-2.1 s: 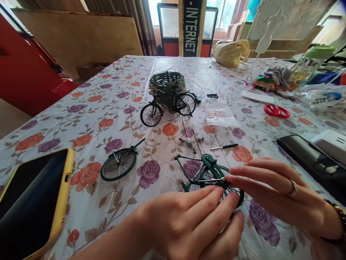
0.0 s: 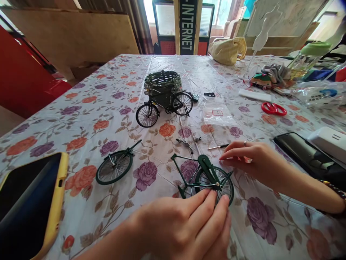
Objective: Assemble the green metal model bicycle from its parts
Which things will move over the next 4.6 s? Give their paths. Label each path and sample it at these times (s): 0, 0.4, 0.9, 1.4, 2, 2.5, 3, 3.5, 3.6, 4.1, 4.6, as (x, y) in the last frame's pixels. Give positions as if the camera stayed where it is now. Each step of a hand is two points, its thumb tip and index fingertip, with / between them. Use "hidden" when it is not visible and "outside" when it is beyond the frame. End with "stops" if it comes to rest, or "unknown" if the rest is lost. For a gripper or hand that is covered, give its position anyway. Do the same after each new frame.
left hand: (226, 259)/(233, 226) (215, 248)/(221, 231) (228, 242)/(231, 237) (216, 204)/(215, 208) (220, 207)/(222, 211) (221, 206)/(223, 212) (220, 206)/(224, 211) (219, 206)/(222, 211) (219, 205)/(222, 210) (217, 202)/(218, 213) (216, 201)/(219, 213)
right hand: (226, 162)/(221, 164) (217, 170)/(213, 172) (224, 160)/(221, 165) (236, 180)/(234, 186) (230, 190)/(224, 195) (233, 192)/(226, 198) (233, 194)/(225, 197) (234, 180)/(220, 172) (229, 184)/(214, 176) (227, 185)/(213, 180) (225, 185)/(214, 180)

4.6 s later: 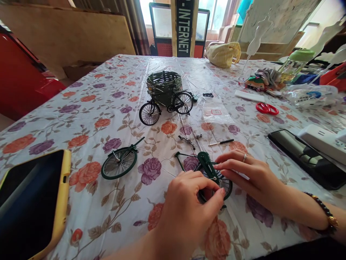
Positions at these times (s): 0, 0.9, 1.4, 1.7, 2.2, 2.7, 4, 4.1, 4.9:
green model bicycle frame with rear wheel: (206, 167) (205, 168) (205, 167) (205, 167) (205, 166) (205, 167) (207, 168) (206, 168) (193, 154)
small black-handled screwdriver: (222, 142) (221, 143) (240, 152) (227, 161) (221, 163) (221, 162) hidden hidden hidden
left hand: (219, 189)/(222, 200) (219, 189)/(221, 198) (221, 190)/(222, 198) (221, 190)/(221, 198) (220, 190)/(219, 197) (219, 189)/(219, 197) (218, 192)/(219, 200) (218, 192)/(220, 200) (205, 170)/(204, 179)
right hand: (227, 175)/(216, 171) (229, 143)/(228, 145) (244, 131)/(242, 141) (228, 139)/(224, 151) (226, 148)/(223, 159) (227, 148)/(221, 159) (237, 196)/(226, 198) (235, 192)/(227, 191) (218, 188)/(213, 189)

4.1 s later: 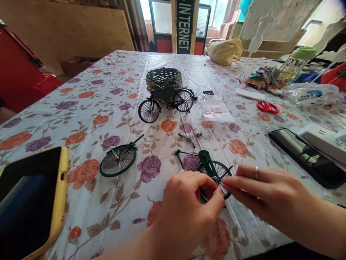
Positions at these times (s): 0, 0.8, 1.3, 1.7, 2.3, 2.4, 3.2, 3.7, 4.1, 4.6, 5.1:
green model bicycle frame with rear wheel: (207, 166) (193, 151) stops
small black-handled screwdriver: hidden hidden (237, 183) hidden hidden hidden (219, 156) stops
left hand: (218, 190)/(220, 198) (205, 168)/(204, 177) (207, 171)/(206, 180) (208, 175)/(208, 182) (206, 176)/(208, 181) (206, 176)/(208, 179) (207, 174)/(206, 183) (206, 174)/(207, 182) (206, 174)/(207, 182) (206, 173)/(207, 182) (207, 177)/(205, 178)
right hand: (236, 190)/(227, 189) (218, 186)/(213, 187) (224, 184)/(220, 187) (218, 161)/(219, 166) (216, 162)/(211, 168) (216, 163)/(211, 169) (208, 165)/(213, 167) (204, 162)/(211, 167) (204, 163)/(209, 162) (204, 163)/(209, 165) (205, 164)/(211, 166)

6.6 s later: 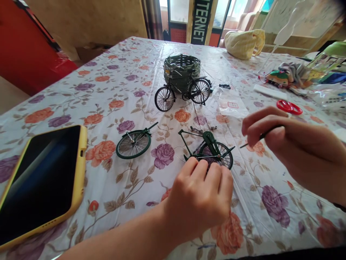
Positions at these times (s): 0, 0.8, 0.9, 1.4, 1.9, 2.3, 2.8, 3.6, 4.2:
small black-handled screwdriver: (258, 138) (244, 145) (245, 145) (244, 147) (240, 147) (237, 147) hidden hidden (264, 152)
left hand: (224, 179)/(225, 177) (225, 169)/(217, 130) (225, 169)/(217, 130) (224, 168)/(217, 132) (227, 169)/(216, 134) (228, 163)/(217, 135) (210, 184)/(204, 183) (203, 174)/(207, 182) (206, 173)/(207, 176)
right hand: (268, 132)/(252, 149) (244, 151)/(243, 145) (245, 152)/(245, 145) (246, 153)/(244, 147) (240, 164)/(231, 165) (251, 144)/(247, 138) (264, 161)/(249, 162) (261, 163)/(243, 155) (259, 156)/(242, 149)

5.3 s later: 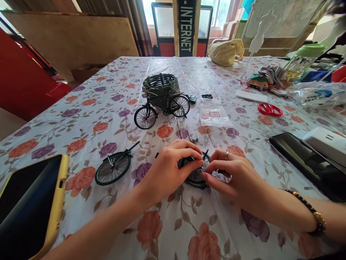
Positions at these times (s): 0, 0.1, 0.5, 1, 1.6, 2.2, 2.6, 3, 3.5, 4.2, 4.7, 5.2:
green model bicycle frame with rear wheel: (190, 164) (190, 164) (190, 163) (190, 163) (190, 162) (190, 164) (194, 168) (194, 167) (194, 167) (198, 174) stops
small black-handled screwdriver: (222, 173) (221, 174) (220, 174) (219, 174) (219, 173) (220, 174) (220, 174) (220, 174) (220, 173) (219, 173) (228, 162) (232, 165)
left hand: (203, 162)/(205, 164) (203, 162)/(205, 164) (201, 161)/(202, 164) (203, 161)/(205, 164) (204, 163)/(205, 164) (204, 163)/(205, 163) (200, 155)/(202, 158) (204, 162)/(206, 164) (205, 162)/(205, 164) (207, 165)/(207, 165) (208, 155)/(205, 162) (209, 158)/(208, 162)
right hand: (207, 176)/(205, 180) (207, 176)/(206, 181) (207, 175)/(207, 180) (208, 176)/(207, 179) (208, 174)/(208, 178) (209, 175)/(209, 178) (209, 175)/(209, 178) (209, 174)/(207, 177) (209, 174)/(208, 178) (210, 175)/(207, 178) (215, 165)/(207, 171) (215, 167)/(205, 166)

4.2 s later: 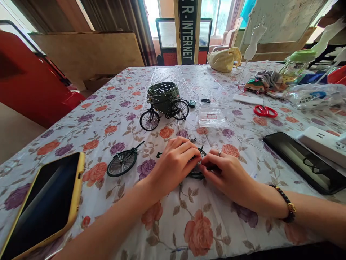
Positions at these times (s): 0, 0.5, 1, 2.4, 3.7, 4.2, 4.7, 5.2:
green model bicycle frame with rear wheel: (194, 168) (192, 164) (192, 164) (188, 157) (152, 147) (153, 152) (155, 165) (155, 165)
small black-handled screwdriver: (212, 167) (217, 154) (219, 156) (224, 153) (200, 140) (208, 139) (208, 143) (205, 149)
left hand: (201, 159)/(202, 159) (198, 147)/(197, 154) (200, 151)/(200, 154) (198, 164)/(193, 147) (164, 159)/(156, 134) (171, 156)/(151, 145) (131, 144)/(131, 143) (126, 163)/(129, 156)
right hand: (204, 169)/(202, 171) (205, 156)/(199, 163) (205, 158)/(198, 158) (208, 154)/(207, 152) (194, 142)/(192, 142) (193, 141)/(191, 141) (196, 143)/(195, 142) (192, 149)/(189, 148)

